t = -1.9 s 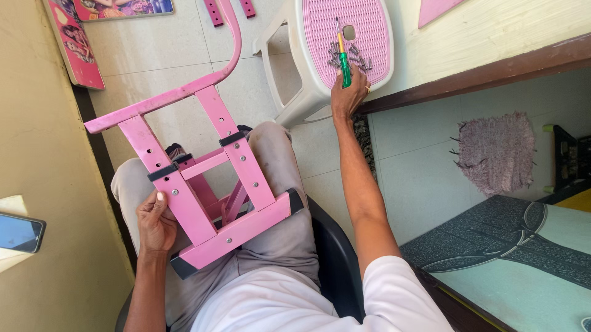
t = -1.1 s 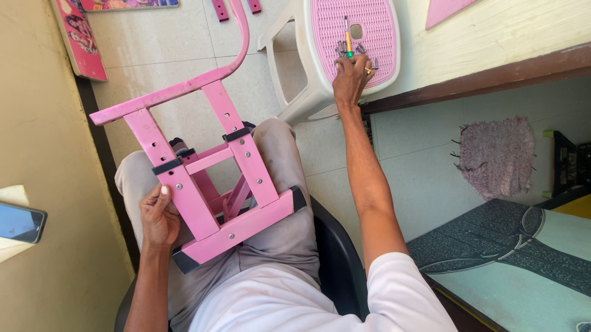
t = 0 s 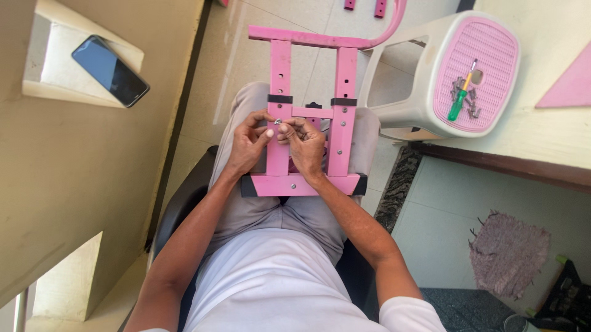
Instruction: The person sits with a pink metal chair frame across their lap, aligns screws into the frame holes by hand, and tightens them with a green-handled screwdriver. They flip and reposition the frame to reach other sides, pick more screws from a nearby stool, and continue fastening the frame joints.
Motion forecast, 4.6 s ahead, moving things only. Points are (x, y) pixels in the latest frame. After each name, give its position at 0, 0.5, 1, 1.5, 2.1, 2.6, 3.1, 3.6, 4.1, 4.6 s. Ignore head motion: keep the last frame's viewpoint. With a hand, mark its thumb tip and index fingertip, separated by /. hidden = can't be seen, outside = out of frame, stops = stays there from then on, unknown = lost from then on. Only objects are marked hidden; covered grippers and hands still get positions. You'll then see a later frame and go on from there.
silver screw: (279, 123) (276, 125) (278, 127) (277, 126) (279, 130) (279, 129) (279, 129) (279, 128) (295, 110) (283, 100)
right hand: (283, 125)/(284, 122) (278, 130)/(280, 123) (283, 129)/(280, 126) (281, 133)/(283, 125) (275, 136)/(280, 120) (283, 133)/(286, 119) (282, 133)/(283, 124) (283, 134)/(285, 127) (299, 112)/(300, 105) (286, 105)/(286, 95)

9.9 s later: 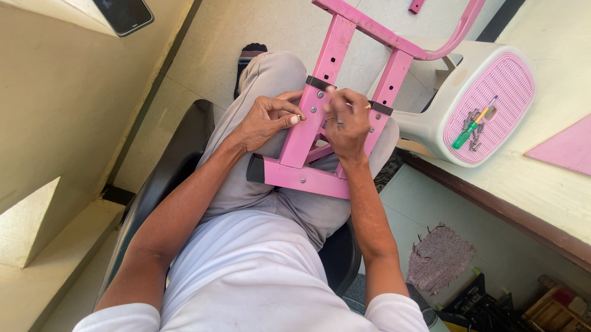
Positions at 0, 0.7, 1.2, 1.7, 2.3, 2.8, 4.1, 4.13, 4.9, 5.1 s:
pink metal chair frame: (346, 109) (350, 117) (348, 119) (347, 119) (345, 118) (344, 119) (356, 119) (356, 120) (345, 118) (347, 118)
silver screw: (320, 94) hidden hidden hidden hidden hidden (310, 102) stops
left hand: (297, 119)/(304, 116) (288, 87)/(294, 89) (309, 101)/(316, 102) (300, 94)/(312, 103) (308, 100)/(314, 107) (305, 98)/(314, 109) (309, 95)/(317, 104) (308, 95)/(317, 104) (304, 97)/(311, 108) (307, 101)/(316, 106)
right hand: (323, 101)/(328, 87) (323, 103)/(327, 100) (321, 106)/(326, 99) (319, 106)/(326, 99) (315, 105)/(323, 97) (313, 103)/(322, 97) (324, 107)/(327, 100) (324, 108)/(327, 100) (312, 108)/(326, 98) (410, 106)/(417, 103)

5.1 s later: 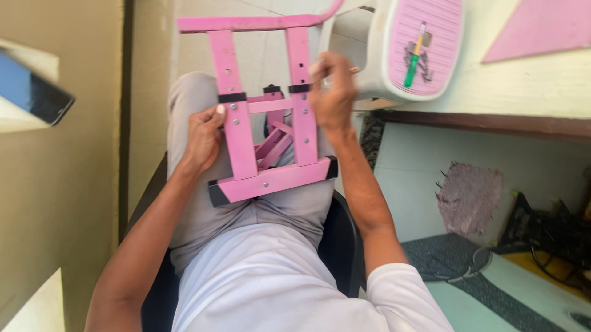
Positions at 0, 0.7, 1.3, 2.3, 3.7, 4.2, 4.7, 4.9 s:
green-handled screwdriver: (415, 58) (418, 57) (392, 65) (271, 81) (261, 102) (259, 97) (263, 88) (264, 88)
right hand: (314, 67)/(319, 61) (414, 76)/(416, 79) (420, 70)/(417, 56) (260, 86)/(265, 66) (239, 125)/(243, 103) (231, 123)/(247, 103) (254, 108)/(235, 98) (244, 111)/(248, 89)

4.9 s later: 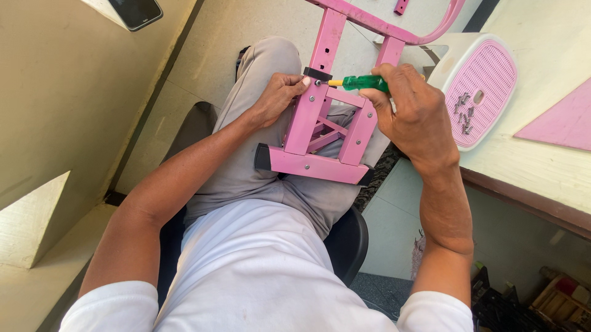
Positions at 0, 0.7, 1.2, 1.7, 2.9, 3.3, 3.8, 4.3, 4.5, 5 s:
right hand: (359, 92)/(376, 74) (358, 95)/(371, 71) (352, 91)/(386, 99) (354, 103)/(363, 88) (350, 97)/(371, 81) (349, 94)/(375, 82) (352, 94)/(377, 96) (360, 95)/(363, 83) (353, 94)/(371, 80) (358, 100)/(369, 82)

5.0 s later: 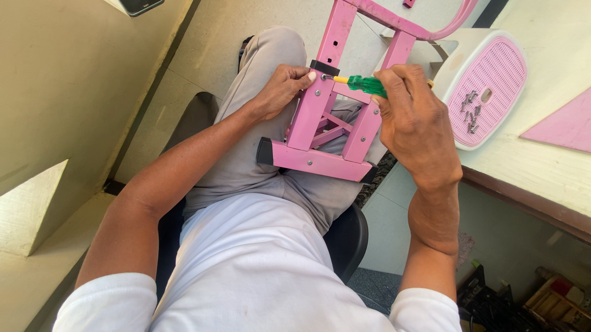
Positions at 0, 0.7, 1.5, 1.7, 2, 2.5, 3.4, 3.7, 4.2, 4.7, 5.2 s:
right hand: (369, 98)/(381, 79) (372, 93)/(370, 73) (360, 92)/(373, 71) (359, 93)/(372, 71) (361, 90)/(377, 70) (366, 90)/(392, 88) (372, 82)/(393, 68) (384, 91)/(383, 74) (367, 96)/(384, 80) (363, 92)/(396, 107) (381, 92)/(370, 76)

